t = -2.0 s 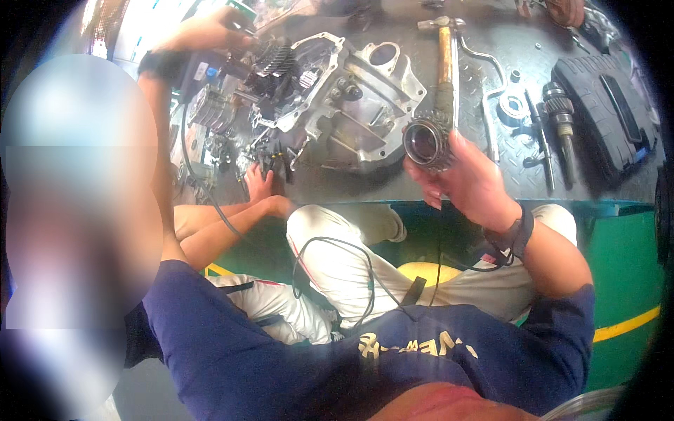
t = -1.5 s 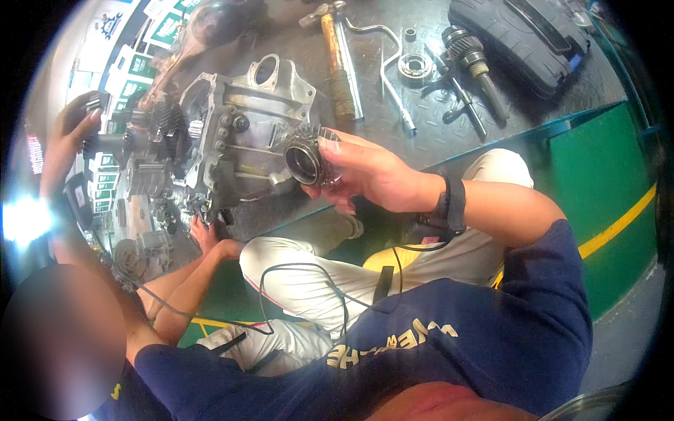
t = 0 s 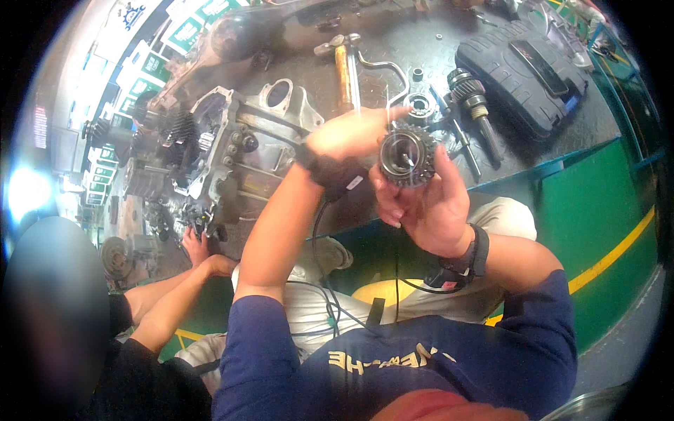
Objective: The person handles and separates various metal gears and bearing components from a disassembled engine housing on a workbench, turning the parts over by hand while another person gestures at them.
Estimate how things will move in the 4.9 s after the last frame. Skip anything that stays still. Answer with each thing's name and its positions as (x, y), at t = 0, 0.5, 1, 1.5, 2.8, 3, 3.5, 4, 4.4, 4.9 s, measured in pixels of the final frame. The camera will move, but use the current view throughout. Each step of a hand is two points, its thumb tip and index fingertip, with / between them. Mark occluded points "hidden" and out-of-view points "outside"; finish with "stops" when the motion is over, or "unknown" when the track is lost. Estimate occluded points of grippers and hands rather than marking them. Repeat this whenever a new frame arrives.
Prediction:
dark helical gear: (408, 157) (414, 149) (396, 161) (404, 162) hidden hidden (384, 202) (393, 190) (398, 194) (387, 194)
splined steel hub: (344, 143) (354, 104) (362, 164) (384, 167) hidden hidden hidden hidden (377, 193) (373, 189)
left hand: (392, 137)/(406, 108) (367, 125)/(363, 91) (369, 198)/(356, 131) (382, 195)/(369, 138) (378, 202)/(375, 157) (371, 206)/(366, 160) (371, 197)/(361, 154) (371, 210)/(356, 153) (371, 216)/(360, 152) (353, 196)/(331, 158)
right hand: (442, 143)/(384, 154) (445, 133)/(391, 145) (420, 152)/(381, 156) (410, 157)/(385, 154) (397, 169)/(361, 193) (402, 169)/(366, 192) (397, 168)/(367, 192) (403, 163)/(370, 199) (406, 166)/(366, 197) (400, 169)/(364, 200)

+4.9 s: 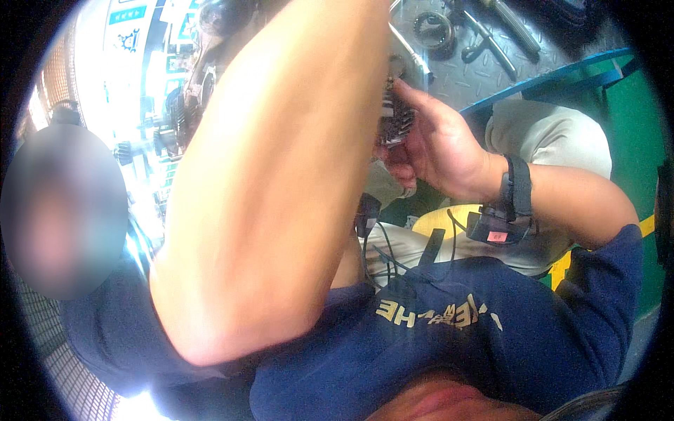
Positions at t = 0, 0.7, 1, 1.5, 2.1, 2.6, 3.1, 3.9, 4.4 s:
dark helical gear: (399, 114) (415, 130) (411, 134) (396, 124) (401, 142) hidden hidden hidden hidden
splined steel hub: (385, 111) (395, 137) (393, 144) (412, 121) (389, 145) (397, 143) (388, 133) (369, 137) (386, 137)
left hand: (360, 125)/(327, 89) (422, 166)/(393, 92) (416, 167)/(390, 102) (264, 182)/(246, 177) (401, 167)/(374, 116) (409, 168)/(380, 113) (401, 149)/(367, 100) (301, 83)/(264, 59) (403, 152)/(377, 108)
right hand: (402, 80)/(369, 127) (422, 102)/(393, 136) (420, 106)/(405, 150) (401, 110)/(406, 145) (402, 144)/(406, 126) (414, 154)/(413, 122) (143, 116)/(158, 92) (206, 44)/(231, 48) outside

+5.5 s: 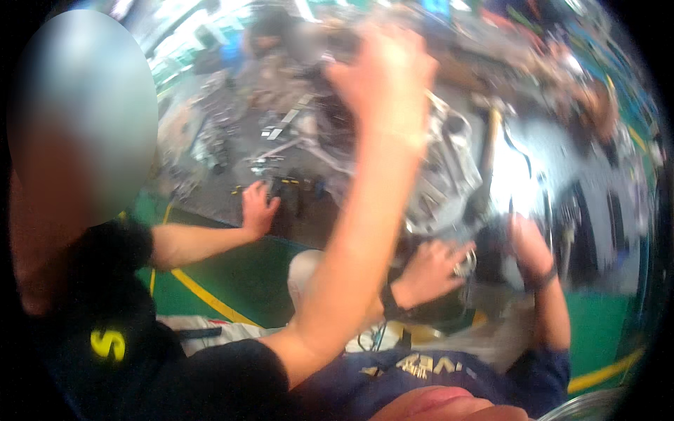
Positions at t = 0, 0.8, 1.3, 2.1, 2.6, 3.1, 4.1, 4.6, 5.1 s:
left hand: (460, 281)/(473, 243) (458, 279)/(472, 244) (455, 279)/(468, 235) stops
right hand: (502, 240)/(499, 229) (566, 215)/(570, 204) (561, 228)/(564, 214) (552, 231)/(554, 217) (406, 140)/(407, 125) (344, 11)/outside (394, 61)/(391, 49) (509, 221)/(509, 218) (484, 243)/(488, 235)

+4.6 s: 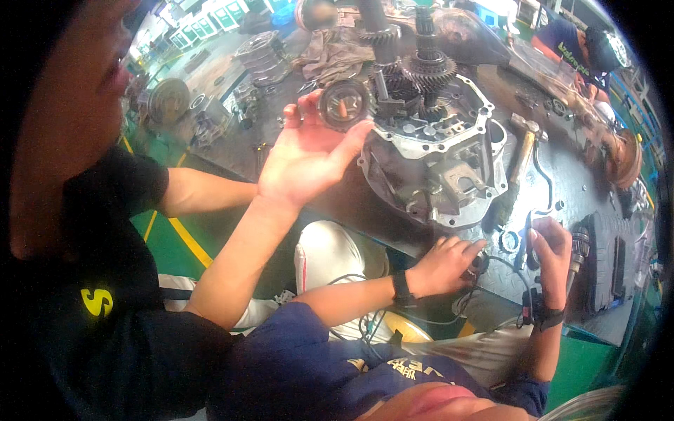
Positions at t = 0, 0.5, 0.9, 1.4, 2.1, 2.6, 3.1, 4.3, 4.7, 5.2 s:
right hand: (530, 232)/(529, 230) (502, 249)/(505, 243) (499, 249)/(503, 243) (498, 250)/(502, 241) (496, 253)/(498, 244) (498, 259)/(505, 247) (497, 273)/(509, 253) (500, 267)/(510, 256) stops

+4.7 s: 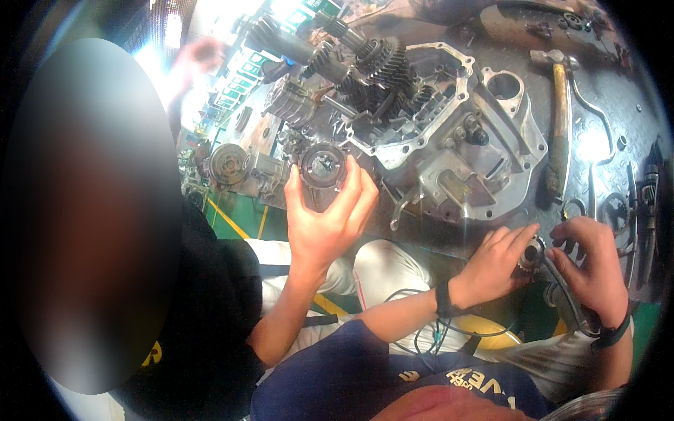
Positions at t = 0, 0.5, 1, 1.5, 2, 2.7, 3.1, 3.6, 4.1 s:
dark helical gear: hidden hidden hidden hidden hidden hidden hidden (537, 249) (514, 244)
splined steel hub: (531, 254) (530, 254) (532, 254) (533, 243) (535, 241) (530, 240) (532, 247) (515, 243) (493, 233)
left hand: (522, 277)/(536, 221) (522, 277)/(536, 221) (523, 277)/(537, 221) (532, 269)/(536, 209) (536, 269)/(536, 208) (531, 262)/(530, 210) (531, 265)/(533, 223) (534, 279)/(526, 210) (490, 285)/(521, 206)
right hand: (557, 255)/(565, 238) (557, 254)/(565, 238) (555, 254)/(564, 239) (558, 257)/(563, 240) (557, 255)/(562, 241) (554, 272)/(562, 258) (554, 267)/(557, 242) (552, 268)/(546, 248) (533, 287)/(521, 279)

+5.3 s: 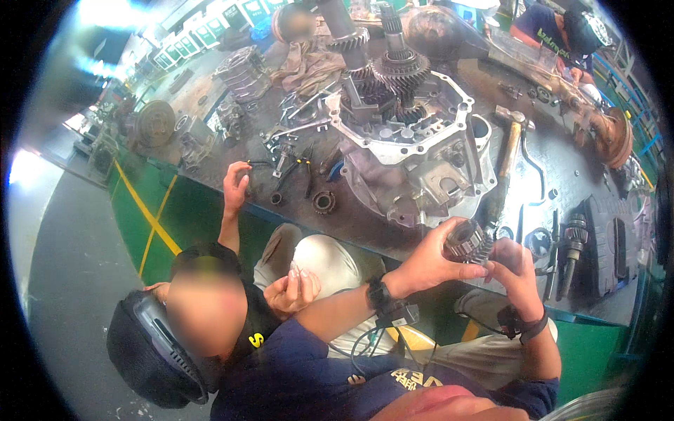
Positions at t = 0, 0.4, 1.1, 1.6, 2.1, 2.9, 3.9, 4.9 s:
dark helical gear: (476, 246) (479, 249) (468, 269) (477, 268) (473, 263) hidden (451, 264) (451, 262)
splined steel hub: (462, 238) (466, 239) (475, 260) (475, 263) (465, 260) hidden (458, 258) (460, 255)
silver roller bearing: (323, 201) (323, 201) (323, 201) (323, 201) (323, 201) hidden (482, 273) (490, 268)
left hand: (481, 272)/(478, 229) (480, 274)/(474, 227) (483, 285)/(478, 236) (488, 277)/(489, 232) (468, 284)/(474, 240) (475, 276)/(480, 237) (459, 276)/(463, 239) (460, 276)/(462, 239)
right hand: (488, 265)/(488, 257) (493, 262)/(494, 246) (503, 259)/(469, 243) (500, 256)/(470, 254) (482, 252)/(458, 253) (329, 220)/(327, 201) (486, 291)/(497, 259) (490, 286)/(497, 258)

